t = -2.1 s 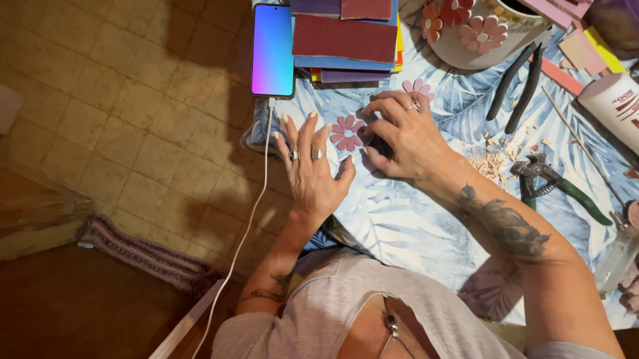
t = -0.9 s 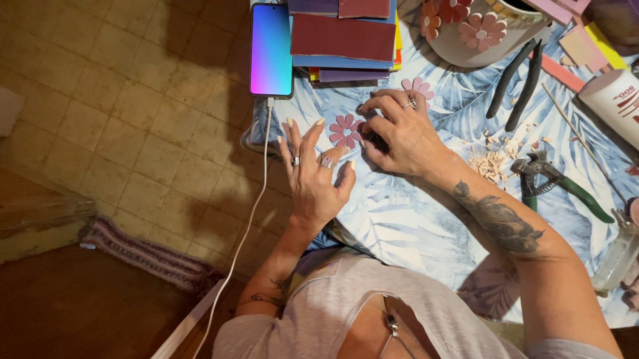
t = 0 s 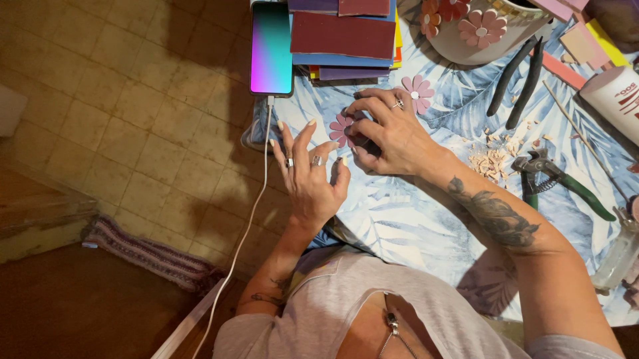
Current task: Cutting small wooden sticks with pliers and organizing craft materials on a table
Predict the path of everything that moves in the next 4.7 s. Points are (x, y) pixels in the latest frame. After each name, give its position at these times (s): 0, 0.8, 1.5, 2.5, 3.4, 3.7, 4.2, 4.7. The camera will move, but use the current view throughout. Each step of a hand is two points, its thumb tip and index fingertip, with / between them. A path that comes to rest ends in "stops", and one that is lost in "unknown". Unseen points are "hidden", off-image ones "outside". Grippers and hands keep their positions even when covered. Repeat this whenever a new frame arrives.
left hand: (341, 161)/(336, 148) (342, 162)/(337, 147) (331, 151)/(322, 138) (333, 145)/(327, 137) (333, 148)/(334, 120) (334, 149)/(332, 117) (340, 147)/(333, 116) (349, 148)/(338, 112)
right hand: (352, 147)/(354, 133) (366, 146)/(364, 128) (366, 138)/(369, 127) (364, 137)/(369, 128) (370, 135)/(365, 119) (369, 133)/(363, 120) (364, 122)/(352, 116) (368, 116)/(356, 114)

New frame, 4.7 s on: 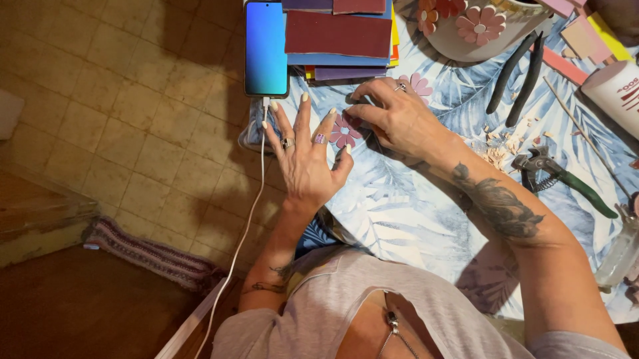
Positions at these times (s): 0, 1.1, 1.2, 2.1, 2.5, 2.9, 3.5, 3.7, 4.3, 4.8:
left hand: (346, 149)/(334, 113) (326, 152)/(319, 127) (328, 153)/(320, 125) (333, 154)/(327, 123) (332, 153)/(322, 121) (326, 155)/(321, 131) (325, 154)/(323, 147) (326, 154)/(323, 146) (326, 155)/(322, 142) (332, 155)/(319, 134)
right hand: (365, 116)/(352, 114) (367, 133)/(365, 127) (362, 137)/(356, 131) (357, 137)/(348, 132) (369, 122)/(360, 116) (368, 125)/(364, 118) (359, 133)/(352, 133) (359, 133)/(353, 132) (351, 151)/(353, 132) (395, 167)/(389, 153)

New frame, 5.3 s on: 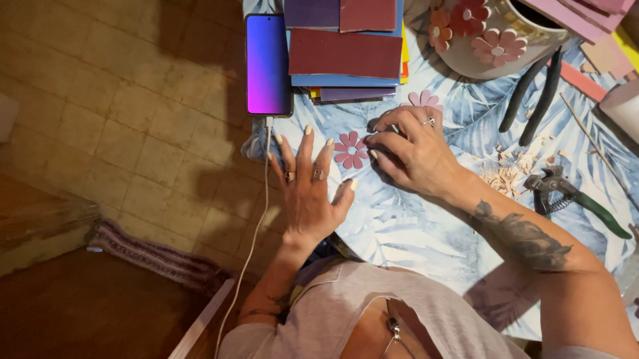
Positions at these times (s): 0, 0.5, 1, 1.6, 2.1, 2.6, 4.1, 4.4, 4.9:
left hand: (351, 181)/(331, 142) (349, 183)/(330, 144) (345, 184)/(323, 146) (341, 182)/(322, 145) (341, 182)/(322, 145) (340, 183)/(326, 149) (340, 185)/(336, 173) stops
right hand: (372, 152)/(372, 142) (368, 147)/(365, 138) (370, 158)/(373, 147) (368, 158)/(372, 149) (368, 158)/(374, 149) (356, 170)/(359, 153) (366, 194)/(363, 184) (367, 186)/(362, 166) (357, 167)/(359, 153)

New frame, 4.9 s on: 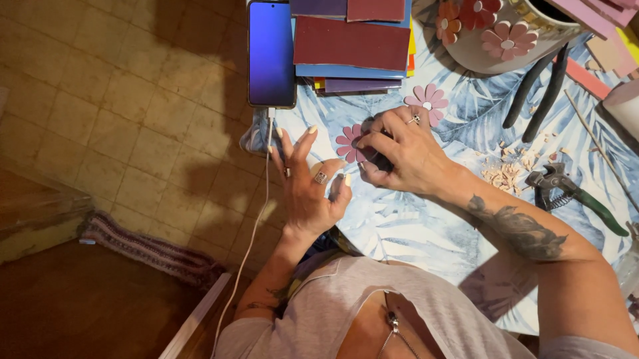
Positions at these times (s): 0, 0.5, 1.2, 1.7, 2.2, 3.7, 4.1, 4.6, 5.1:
left hand: (344, 177)/(343, 166) (345, 177)/(344, 167) (342, 177)/(334, 159) (342, 176)/(334, 160) (342, 175)/(335, 159) (440, 214)/(496, 223) (586, 276)/(625, 234) outside outside
right hand: (361, 161)/(363, 146) (362, 162)/(363, 147) (379, 161)/(382, 146) (364, 167)/(363, 147) (362, 168)/(360, 148) (444, 292)/(459, 242) (487, 281)/(510, 257) (522, 296)/(518, 283) (509, 287)/(508, 278)

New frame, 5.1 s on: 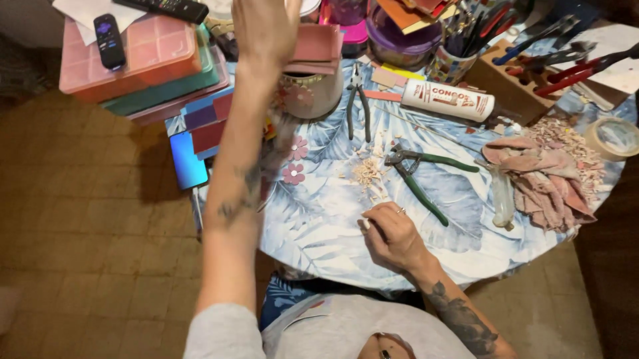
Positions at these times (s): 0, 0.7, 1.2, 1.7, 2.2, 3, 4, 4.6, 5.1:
clear plastic tub of tile scraps: (285, 10) (341, 205) (346, 204) (351, 204) (356, 207) (358, 212) (359, 209) (354, 203) (354, 204)
left hand: (299, 8)/outside (309, 220)/(312, 223) (325, 225)/(328, 223) (339, 228)/(330, 223) (344, 229)/(336, 227) (343, 234)/(338, 233) (358, 233)/(357, 227) (348, 227)/(339, 217) (349, 228)/(338, 218)
right hand: (365, 223)/(361, 217) (401, 201)/(399, 198) (368, 210)/(352, 198) (357, 237)/(350, 235) (364, 234)/(356, 229) (363, 235)/(354, 227) (357, 211)/(361, 216) (367, 198)/(364, 187) (367, 205)/(360, 198)

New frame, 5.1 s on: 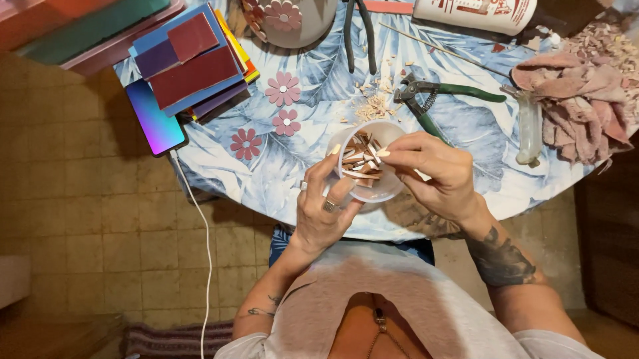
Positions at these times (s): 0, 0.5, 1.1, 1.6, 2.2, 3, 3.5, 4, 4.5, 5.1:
clear plastic tub of tile scraps: (370, 161) (366, 163) (369, 163) (369, 169) (374, 174) (373, 174) (376, 174) (371, 170) stops
small white tile shard: hidden hidden hidden hidden hidden hidden hidden hidden (376, 197) (388, 181)
left hand: (365, 188)/(353, 181) (363, 188)/(349, 181) (364, 190)/(348, 182) (360, 196)/(346, 193) (359, 196)/(352, 199) (364, 201)/(357, 204) (364, 197)/(358, 201) (357, 194)/(350, 195) stops
right hand: (388, 164)/(381, 158) (378, 165)/(377, 165) (381, 166)/(396, 150) (405, 151)/(409, 150) (362, 189)/(350, 169) (371, 171)/(372, 181) (364, 169)/(368, 175) (368, 175)/(366, 168) (396, 206)/(394, 199) (392, 189)/(400, 181)

